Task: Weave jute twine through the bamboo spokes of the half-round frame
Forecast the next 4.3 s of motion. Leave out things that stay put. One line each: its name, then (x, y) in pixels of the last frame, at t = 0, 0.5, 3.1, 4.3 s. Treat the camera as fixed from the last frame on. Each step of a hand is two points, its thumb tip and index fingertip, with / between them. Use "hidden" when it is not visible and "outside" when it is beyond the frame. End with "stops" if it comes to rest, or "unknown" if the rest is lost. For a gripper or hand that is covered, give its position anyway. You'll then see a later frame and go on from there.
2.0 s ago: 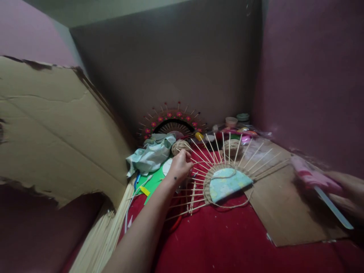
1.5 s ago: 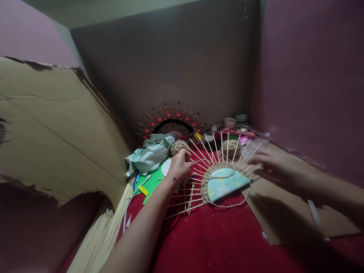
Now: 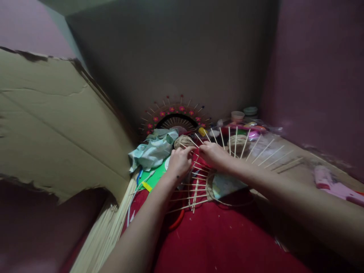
half-round frame with bamboo spokes: (222, 177) (222, 177) (223, 170) (222, 170)
jute twine strand: (197, 155) (197, 155) (206, 153) (209, 150)
left hand: (191, 156)/(196, 150) (192, 156)/(196, 150) (200, 155)/(198, 158) (199, 151)/(200, 153)
right hand: (200, 152)/(199, 154) (201, 150)/(200, 154) (216, 150)/(214, 153) (219, 145)/(218, 147)

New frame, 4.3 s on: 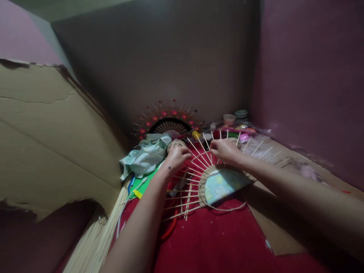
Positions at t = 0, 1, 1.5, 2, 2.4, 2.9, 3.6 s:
jute twine strand: (201, 155) (200, 152) (202, 153) (206, 143) (187, 144) (189, 145) (215, 171)
right hand: (212, 149)/(211, 151) (210, 149)/(209, 150) (213, 149)/(211, 150) (211, 132)/(211, 135) (180, 135)/(179, 136) (187, 137)/(187, 136) (234, 163)/(232, 166)

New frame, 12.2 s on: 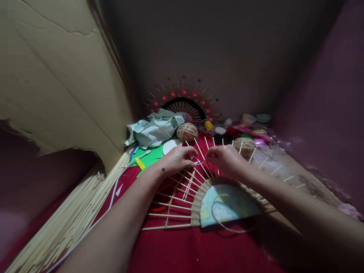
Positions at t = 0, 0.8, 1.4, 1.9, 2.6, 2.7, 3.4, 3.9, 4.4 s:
left hand: (195, 165)/(198, 157) (197, 165)/(200, 159) (189, 152)/(193, 152) (193, 155)/(194, 155) (191, 154)/(194, 154) (191, 154)/(194, 153) (197, 155)/(200, 152) (205, 156)/(208, 157) (206, 157)/(203, 158)
right hand: (208, 158)/(206, 159) (209, 158)/(207, 160) (209, 158)/(205, 160) (212, 159)/(207, 160) (214, 159)/(210, 161) (214, 160)/(210, 161) (215, 157)/(211, 155) (216, 158)/(216, 156) (220, 156)/(219, 158)

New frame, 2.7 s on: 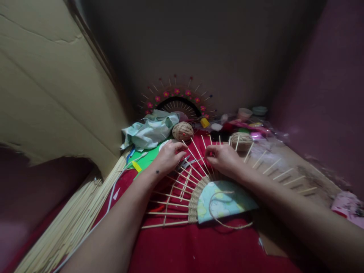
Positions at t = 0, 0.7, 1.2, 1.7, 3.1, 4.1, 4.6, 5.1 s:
jute twine strand: (211, 197) (208, 195) (207, 193) (207, 193) (218, 190) (229, 175) (201, 140) (229, 152)
left hand: (186, 153)/(189, 152) (191, 153)/(195, 150) (200, 154)/(203, 154) (201, 155)/(199, 156) (199, 154)/(203, 154) (201, 157)/(199, 151) stops
right hand: (210, 157)/(206, 158) (211, 154)/(207, 153) (211, 155)/(211, 154) (215, 153)/(215, 155) (226, 158)/(227, 159) (222, 131)/(220, 128) (197, 130)/(192, 129) (218, 127)/(210, 127)

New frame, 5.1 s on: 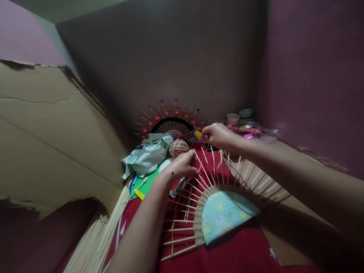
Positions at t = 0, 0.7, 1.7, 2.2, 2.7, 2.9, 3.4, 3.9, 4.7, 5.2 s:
jute twine strand: (224, 161) (210, 170) (207, 169) (207, 169) (218, 165) (219, 164) (221, 162) (222, 163) (233, 192) (233, 191)
left hand: (198, 173)/(195, 164) (201, 173)/(205, 165) (200, 172)/(205, 166) (194, 150)/(196, 152) (196, 154)/(198, 155) (201, 162)/(202, 162) (204, 167)/(207, 167) (208, 168)/(207, 170) (206, 168)/(208, 172) (206, 167)/(208, 169)
right hand: (208, 140)/(201, 141) (222, 166)/(217, 162) (215, 165)/(214, 168) (216, 166)/(215, 168) (230, 163)/(225, 164) (228, 160)/(226, 158) (233, 159)/(233, 160) (234, 164)/(234, 167) (309, 201)/(290, 192) unknown

